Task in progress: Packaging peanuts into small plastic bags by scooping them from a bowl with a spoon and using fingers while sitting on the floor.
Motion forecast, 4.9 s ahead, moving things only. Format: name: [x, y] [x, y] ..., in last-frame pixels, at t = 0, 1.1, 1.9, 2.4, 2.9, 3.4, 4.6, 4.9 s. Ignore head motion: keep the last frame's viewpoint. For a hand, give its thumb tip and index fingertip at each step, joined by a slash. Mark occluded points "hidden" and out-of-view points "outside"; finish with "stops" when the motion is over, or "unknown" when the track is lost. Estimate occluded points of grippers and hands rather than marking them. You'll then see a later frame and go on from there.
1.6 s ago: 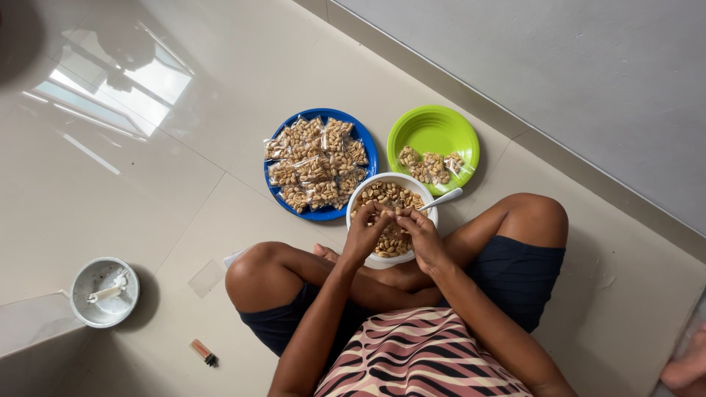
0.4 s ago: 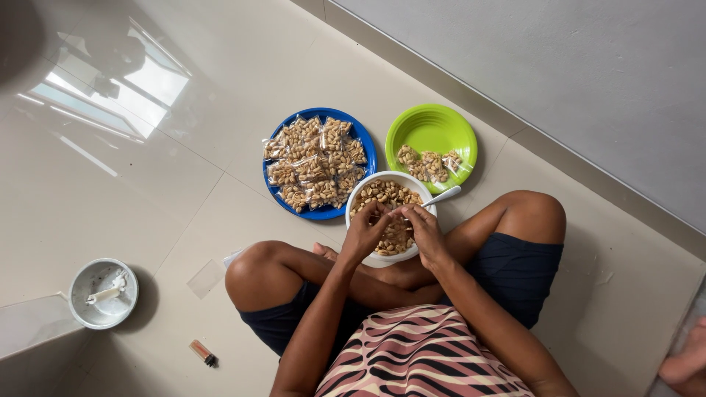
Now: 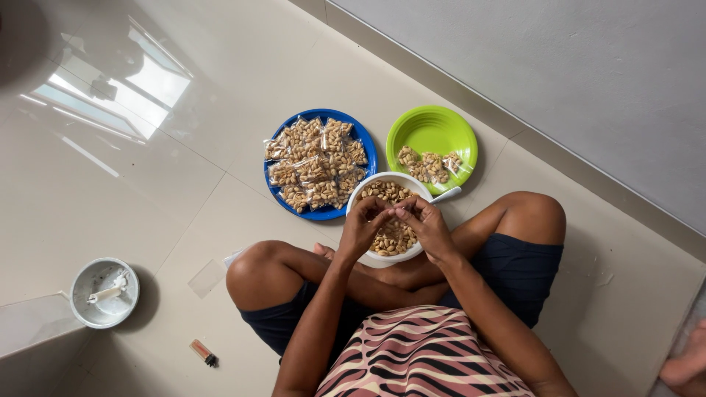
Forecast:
small clear bag of peanuts: [393, 214] [401, 216] [391, 220] [380, 204] [390, 209] [392, 217] [396, 214] [399, 217]
left hand: [397, 213]/[393, 211] [403, 216]/[402, 213] [392, 213]/[390, 210] [370, 197]/[369, 199] [395, 207]/[384, 193] [392, 206]/[391, 208] [401, 212]/[398, 211] [400, 210]/[398, 210]
right hand: [393, 211]/[392, 208] [403, 213]/[407, 194] [384, 232]/[381, 230] [383, 225]/[390, 192] [384, 223]/[381, 209] [386, 231]/[384, 224] [397, 217]/[392, 212] [391, 223]/[385, 227]

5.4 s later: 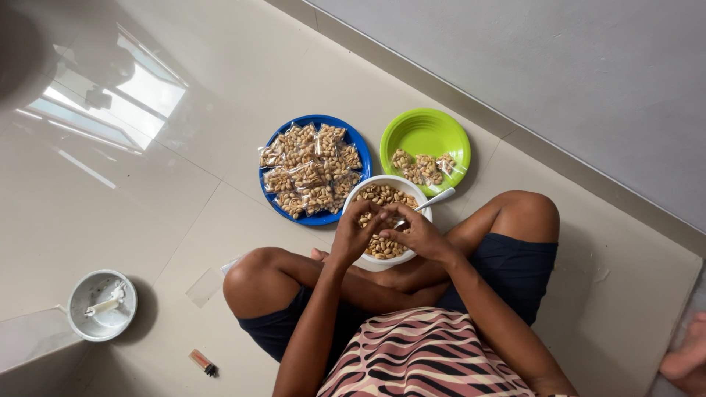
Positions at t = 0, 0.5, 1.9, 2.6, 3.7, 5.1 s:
small clear bag of peanuts: [385, 217] [385, 217] [413, 154] [417, 148] stops
left hand: [388, 215]/[384, 215] [389, 214]/[386, 213] [351, 254]/[348, 254] [352, 230]/[342, 220] [243, 284]/[234, 279] [173, 289]/[167, 282]
right hand: [380, 235]/[380, 215] [390, 217]/[389, 212] [416, 163]/[417, 150] [526, 168]/[529, 157] [511, 172]/[512, 158] [504, 177]/[507, 162]

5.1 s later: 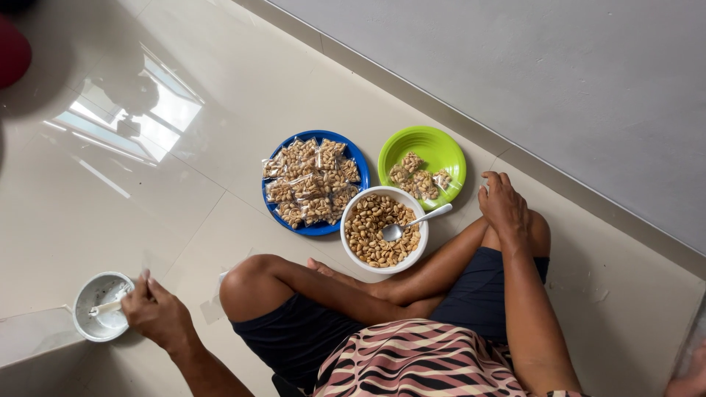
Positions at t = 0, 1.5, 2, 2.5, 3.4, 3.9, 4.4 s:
empty small clear plastic bag: [147, 268] [355, 207] [357, 211] [360, 215] [360, 226] stops
left hand: [155, 282]/[149, 274] [349, 208]/[348, 194] [352, 207]/[349, 208] [363, 224]/[358, 214] [362, 233]/[368, 215] [361, 227]/[369, 206] [367, 237]/[371, 206]
right hand: [484, 190]/[487, 176] [362, 222]/[367, 224] [367, 213]/[368, 205] [365, 215]/[365, 212] [365, 238]/[357, 225] [364, 222]/[357, 222] [362, 231]/[354, 225]

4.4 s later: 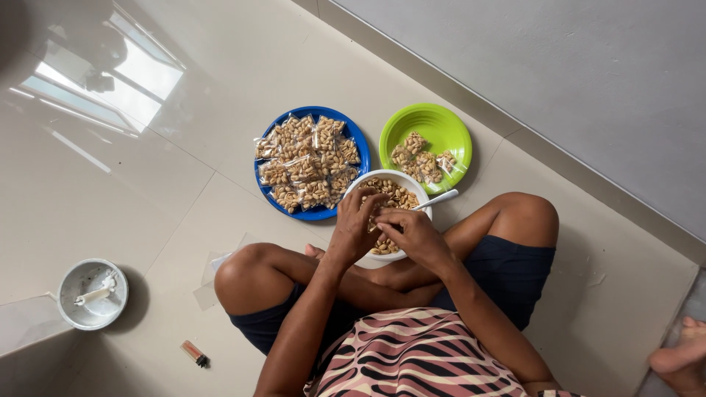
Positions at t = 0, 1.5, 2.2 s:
metal spoon: [427, 204] [411, 209] [419, 212]
left hand: [384, 228]/[390, 197] [385, 217]/[370, 213] [381, 214]/[367, 211]
right hand: [381, 224]/[372, 218] [439, 192]/[426, 195] [448, 197]/[434, 202]

